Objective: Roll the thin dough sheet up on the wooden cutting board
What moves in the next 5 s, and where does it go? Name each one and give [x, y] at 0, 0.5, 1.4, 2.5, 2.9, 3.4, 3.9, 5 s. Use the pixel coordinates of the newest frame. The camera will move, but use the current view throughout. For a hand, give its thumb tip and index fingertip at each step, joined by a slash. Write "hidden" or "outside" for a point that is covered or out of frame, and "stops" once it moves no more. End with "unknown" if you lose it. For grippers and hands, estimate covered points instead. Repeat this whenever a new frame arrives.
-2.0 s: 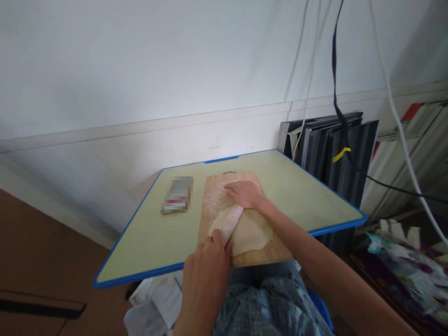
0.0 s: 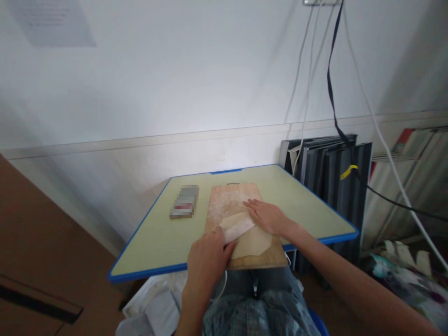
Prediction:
floured wooden rolling pin: [237, 229] [233, 228] [206, 206] [209, 216] [216, 214] [238, 222] [245, 229] [244, 231]
thin round dough sheet: [246, 236] [246, 236] [241, 236] [235, 199] [245, 225] stops
left hand: [231, 240]/[221, 241] [230, 242]/[221, 244] [197, 228]/[193, 237] [203, 229]/[194, 238] [204, 230]/[196, 237] [232, 233]/[225, 231] [234, 228]/[227, 229] [232, 231]/[228, 229]
right hand: [247, 211]/[242, 204] [236, 205]/[232, 202] [250, 234]/[246, 214] [245, 212]/[244, 216] [270, 239]/[263, 235] [247, 200]/[241, 193] [265, 218]/[259, 210] [261, 211]/[256, 207]

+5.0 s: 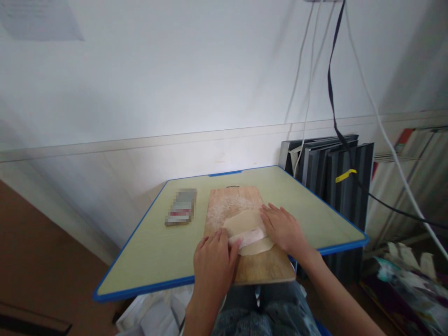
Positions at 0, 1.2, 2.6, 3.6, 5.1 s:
right hand: [264, 216]/[258, 212] [258, 213]/[253, 213] [270, 231]/[261, 223] [260, 212]/[254, 210] [274, 227]/[264, 218]

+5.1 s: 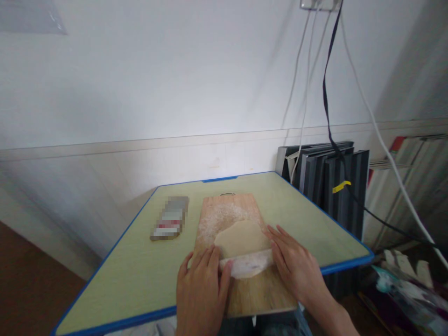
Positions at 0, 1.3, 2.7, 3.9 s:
left hand: [224, 261]/[222, 252] [225, 265]/[222, 255] [227, 270]/[221, 253] [224, 269]/[220, 251]
right hand: [273, 243]/[262, 232] [264, 229]/[258, 235] [261, 227]/[255, 231] [257, 224]/[252, 229]

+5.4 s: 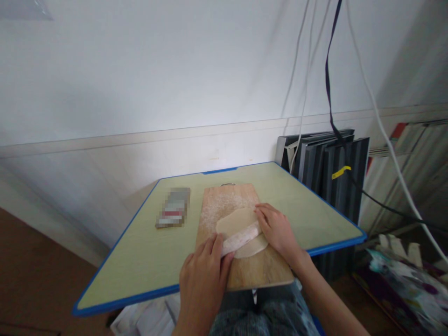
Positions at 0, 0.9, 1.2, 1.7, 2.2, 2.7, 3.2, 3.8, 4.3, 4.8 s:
floured wooden rolling pin: [239, 239] [240, 240] [240, 240] [240, 240] [240, 241] [240, 244] [239, 247] [238, 250] [233, 245] [231, 243]
left hand: [224, 252]/[223, 237] [225, 255]/[222, 241] [226, 255]/[223, 243] [225, 258]/[224, 245] [226, 258]/[224, 245] [225, 259]/[223, 244] [224, 260]/[219, 243] [223, 261]/[217, 244] [223, 259]/[216, 243] [228, 257]/[221, 240]
right hand: [259, 212]/[254, 219] [260, 213]/[255, 221] [260, 213]/[256, 222] [261, 215]/[256, 222] [260, 214]/[255, 223] [261, 215]/[255, 214] [266, 222]/[259, 217] [262, 223]/[256, 214] [250, 214]/[247, 214] [236, 207]/[232, 200]

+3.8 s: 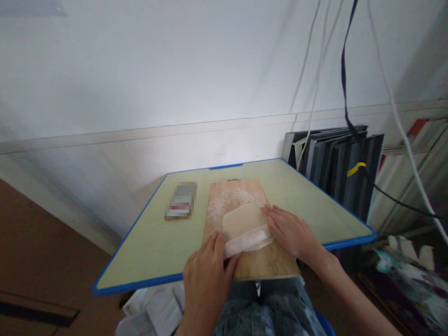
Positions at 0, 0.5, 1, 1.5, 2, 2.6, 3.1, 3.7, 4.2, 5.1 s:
floured wooden rolling pin: [244, 243] [239, 238] [236, 236] [236, 238] [238, 241] [238, 244] [236, 243] [236, 242] [232, 239] [236, 250]
left hand: [229, 252]/[223, 237] [229, 250]/[222, 235] [233, 248]/[227, 232] [236, 248]/[229, 234] [237, 247]/[231, 233] [238, 248]/[232, 234] [238, 249]/[231, 236] [237, 248]/[231, 235] [234, 244]/[230, 231] [232, 252]/[227, 240]
right hand: [268, 218]/[261, 208] [255, 208]/[252, 209] [242, 202]/[237, 194] [246, 206]/[241, 199] [256, 214]/[249, 209] [255, 225]/[247, 216] [250, 220]/[244, 215] [249, 220]/[241, 215] [239, 210]/[235, 208] [256, 233]/[246, 220]

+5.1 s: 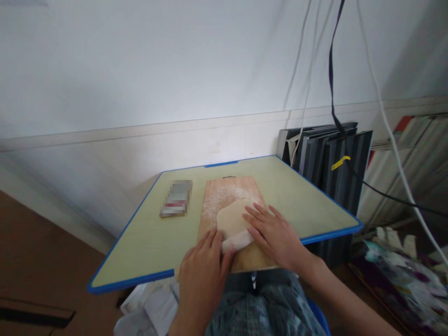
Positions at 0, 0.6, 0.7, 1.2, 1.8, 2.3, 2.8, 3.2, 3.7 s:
floured wooden rolling pin: [230, 245] [232, 246] [232, 239] [233, 235] [233, 233] [233, 234] [233, 236] [233, 242] [232, 247]
left hand: [226, 247]/[222, 236] [228, 247]/[225, 234] [225, 235]/[224, 229] [227, 227]/[223, 222] [227, 226]/[224, 218] [228, 227]/[225, 220] [228, 229]/[226, 222] [229, 240]/[227, 226] [226, 256]/[229, 235]
right hand: [249, 228]/[241, 216] [256, 231]/[247, 221] [251, 219]/[244, 213] [250, 215]/[244, 208] [250, 215]/[244, 209] [250, 217]/[245, 210] [250, 218]/[245, 211] [255, 230]/[246, 219] [255, 245]/[251, 238]

